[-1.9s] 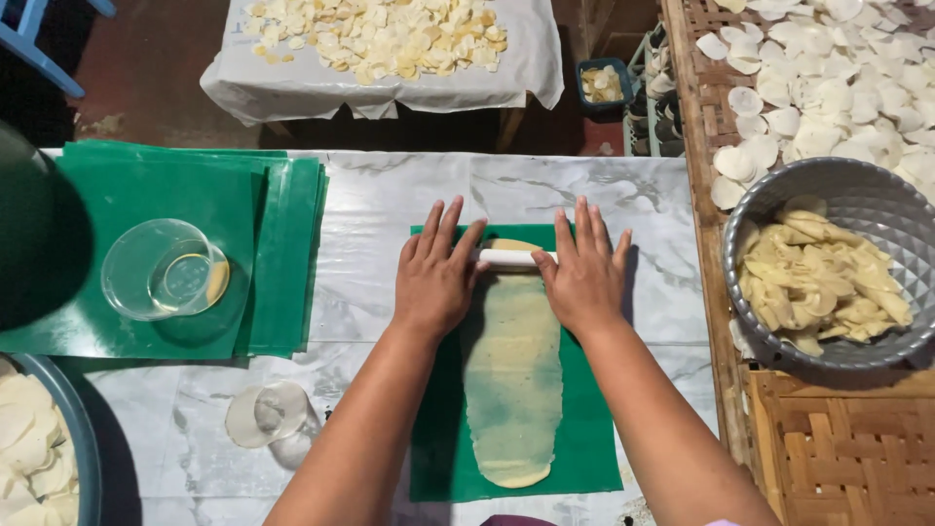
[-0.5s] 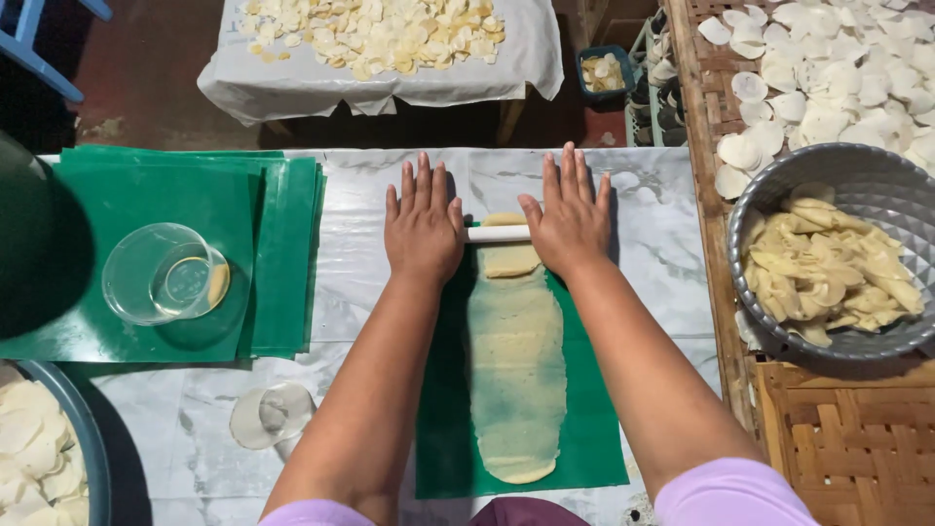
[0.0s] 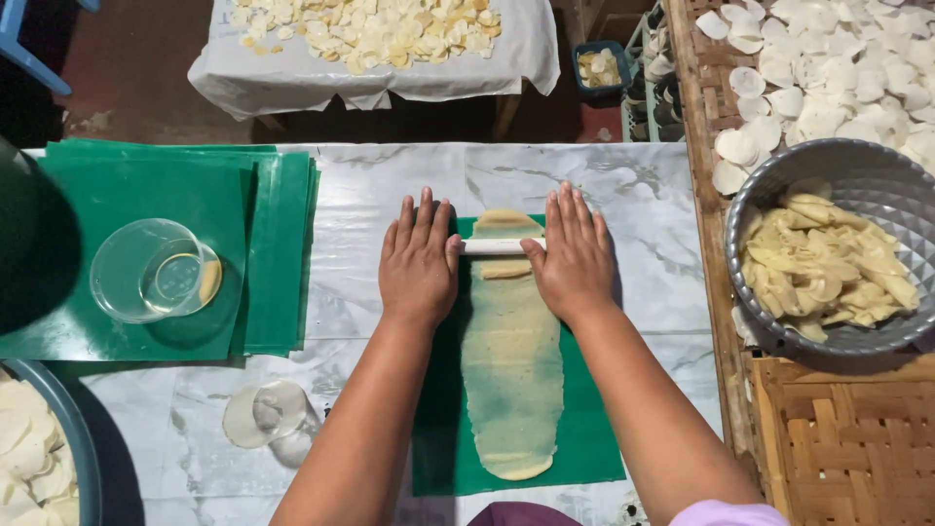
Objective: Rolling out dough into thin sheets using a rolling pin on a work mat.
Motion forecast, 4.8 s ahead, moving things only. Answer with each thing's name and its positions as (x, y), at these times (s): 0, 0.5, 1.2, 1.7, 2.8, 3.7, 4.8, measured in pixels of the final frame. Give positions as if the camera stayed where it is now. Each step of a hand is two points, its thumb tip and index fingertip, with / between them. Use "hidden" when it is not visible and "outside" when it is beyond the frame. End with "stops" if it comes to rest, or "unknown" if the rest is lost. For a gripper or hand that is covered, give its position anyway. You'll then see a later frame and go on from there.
white rolling pin: (501, 247) (496, 259) (497, 252) (502, 314) (498, 315) (497, 380) (505, 394)
left hand: (459, 238)/(445, 203) (451, 213)/(430, 173) (451, 220)/(432, 185) (452, 329)/(445, 289) (438, 250)/(408, 212) (448, 352)/(430, 306) (457, 377)/(442, 332)
right hand: (522, 243)/(551, 197) (526, 205)/(554, 173) (525, 220)/(550, 179) (541, 349)/(562, 300) (537, 243)/(564, 204) (532, 362)/(563, 317) (540, 377)/(557, 334)

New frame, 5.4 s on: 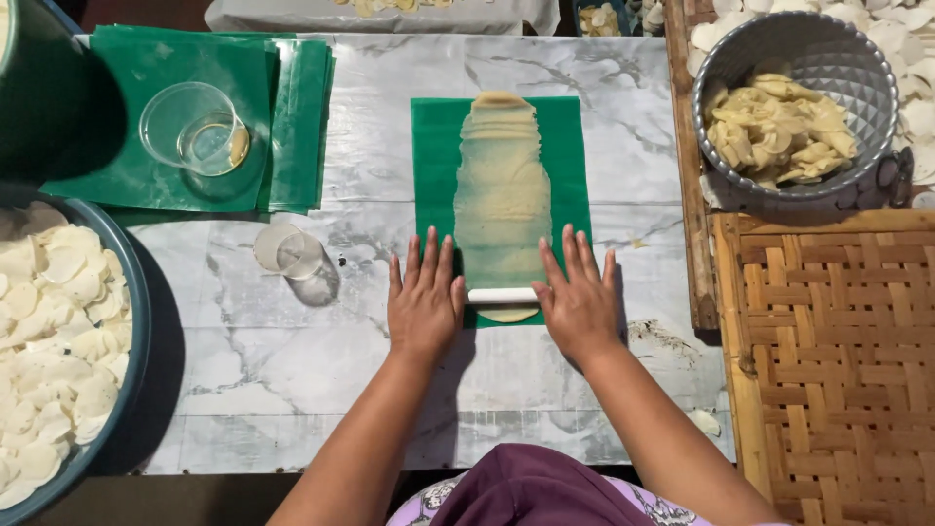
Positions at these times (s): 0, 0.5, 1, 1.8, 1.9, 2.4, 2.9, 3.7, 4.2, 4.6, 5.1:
white rolling pin: (503, 295) (503, 314) (493, 257) (485, 181) (487, 176) (491, 188) (492, 146) (486, 131) (496, 211) (593, 227) (593, 240)
left hand: (462, 279)/(449, 239) (433, 321)/(452, 302) (452, 242)/(437, 207) (441, 160)/(422, 128) (444, 138)/(423, 109) (444, 189)/(427, 153) (443, 150)/(417, 106) (454, 116)/(427, 80) (456, 240)/(433, 197) (447, 264)/(415, 224) (445, 267)/(414, 228)
right hand: (532, 283)/(541, 242) (573, 327)/(550, 305) (519, 246)/(539, 207) (514, 175)/(540, 136) (513, 150)/(534, 111) (510, 204)/(542, 154) (515, 172)/(541, 126) (503, 130)/(539, 78) (541, 246)/(544, 226) (636, 261)/(639, 250) (767, 116)/(785, 97)

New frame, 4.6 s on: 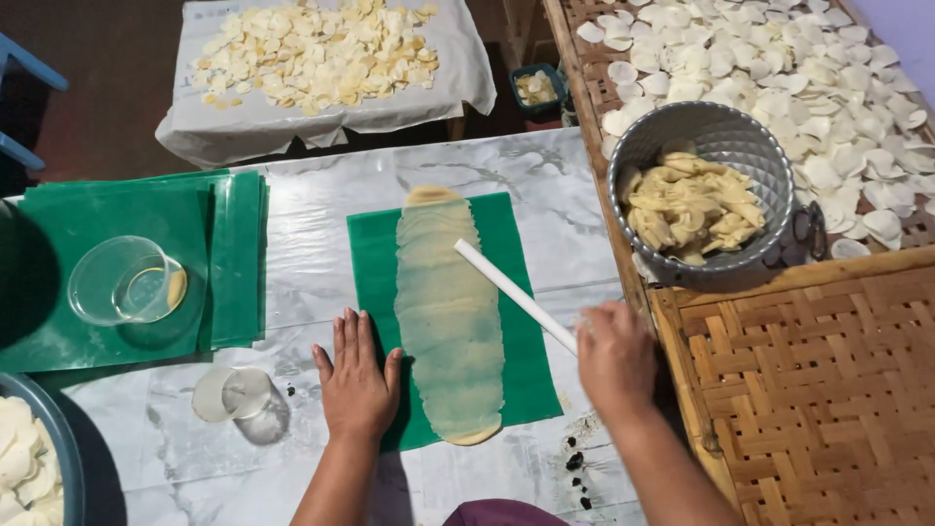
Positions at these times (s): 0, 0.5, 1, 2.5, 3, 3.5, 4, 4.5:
white rolling pin: (527, 305) (530, 318) (530, 318) (530, 318) (530, 292) (409, 341) (418, 344) (424, 339)
small piece of yellow dough: hidden (697, 171) (734, 114) hidden (367, 340) (367, 340) (367, 340) (372, 333)
left hand: (396, 351)/(361, 314) (395, 354)/(361, 319) (389, 350)/(357, 314) (419, 308)/(410, 278) (388, 323)/(345, 268) (251, 361)/(174, 322) (363, 327)/(350, 291) (372, 330)/(356, 291)
right hand: (580, 329)/(581, 317) (680, 177)/(694, 158) (750, 115)/(770, 97) (463, 351)/(458, 313) (565, 337)/(574, 317) (471, 349)/(443, 333) (442, 351)/(437, 316) (448, 339)/(463, 294)

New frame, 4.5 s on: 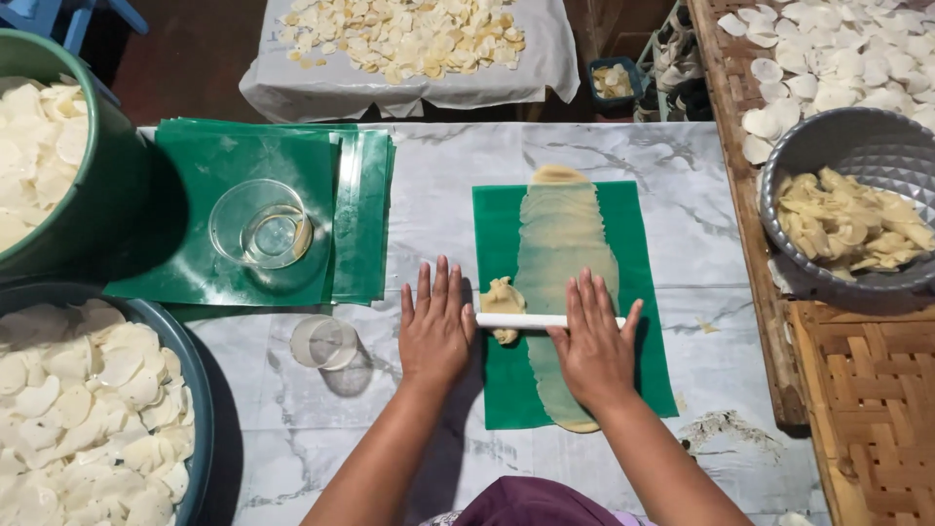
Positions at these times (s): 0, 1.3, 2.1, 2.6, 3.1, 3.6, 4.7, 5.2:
white rolling pin: (530, 321) (522, 302) (516, 321) (517, 325) (511, 327) (510, 343) (522, 354) (516, 329)
small piece of yellow dough: (503, 310) (501, 315) (501, 321) (494, 317) (493, 327) (494, 345) (505, 333) (505, 331)
left hand: (469, 307)/(456, 267) (468, 273)/(452, 237) (462, 294)/(447, 260) (462, 319)/(445, 280) (456, 305)/(437, 275) (459, 343)/(440, 309) (473, 340)/(455, 301) (470, 301)/(456, 264)
right hand: (548, 325)/(570, 281) (532, 283)/(552, 242) (530, 316)/(545, 271) (541, 333)/(531, 309) (516, 327)/(535, 280) (536, 341)/(535, 326) (538, 349)/(564, 311) (534, 300)/(550, 260)

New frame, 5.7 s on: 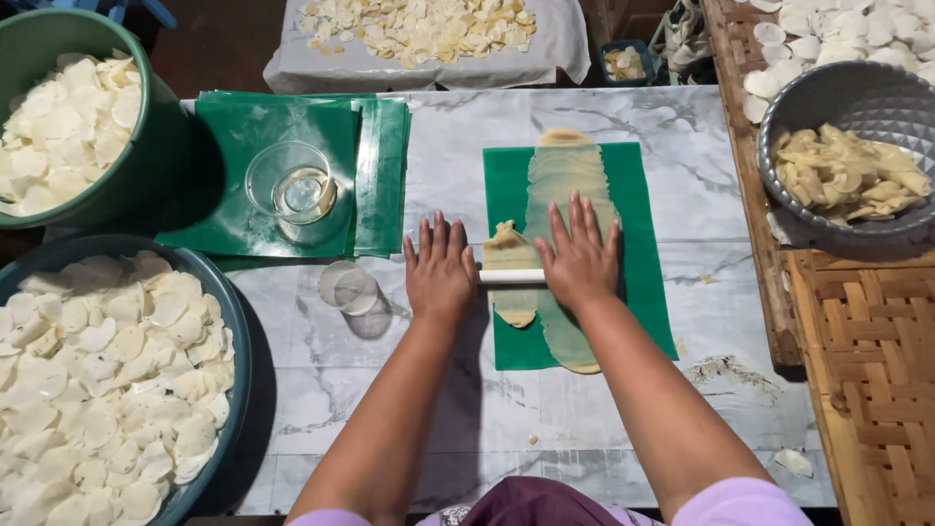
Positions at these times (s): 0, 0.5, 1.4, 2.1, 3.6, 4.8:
white rolling pin: (517, 276) (523, 313) (519, 266) (520, 325) (517, 299) (532, 343)
left hand: (472, 249)/(458, 222) (462, 321)/(472, 298) (474, 210)/(455, 181) (478, 357)/(469, 318) (475, 301)/(461, 277) (488, 359)/(474, 317)
right hand: (535, 240)/(551, 209) (552, 323)/(546, 302) (540, 201)/(563, 168) (553, 353)/(563, 307) (547, 286)/(565, 252) (553, 359)/(574, 313)

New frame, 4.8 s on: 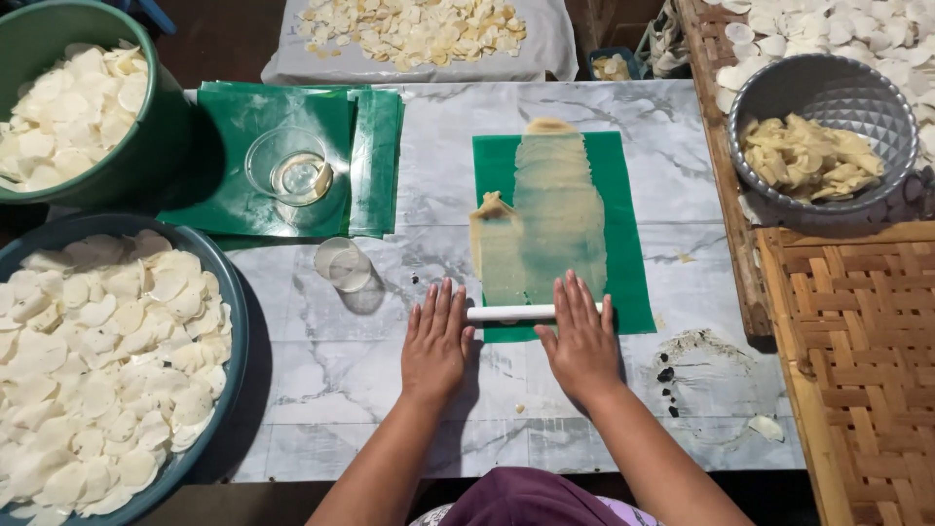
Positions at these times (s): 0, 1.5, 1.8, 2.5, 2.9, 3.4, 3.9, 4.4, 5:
white rolling pin: (516, 313) (512, 216) (514, 219) (507, 222) (501, 204) (498, 206) (500, 209) (501, 227) (504, 267)
small piece of yellow dough: (498, 257) (508, 272) (507, 275) (503, 261) (504, 267) (501, 268) (502, 266) (500, 259) (499, 258)
left hand: (474, 328)/(461, 290) (450, 220)/(474, 202) (451, 223)/(475, 202) (468, 222)/(457, 194) (463, 178)/(447, 153) (459, 177)/(444, 156) (460, 186)/(446, 161) (455, 208)/(442, 187) (461, 262)/(447, 229)
right hand: (535, 328)/(556, 284) (545, 227)/(539, 213) (547, 230)/(540, 214) (524, 227)/(545, 189) (515, 176)/(534, 145) (516, 171)/(533, 147) (523, 185)/(542, 158) (532, 209)/(548, 177) (532, 257)/(548, 224)

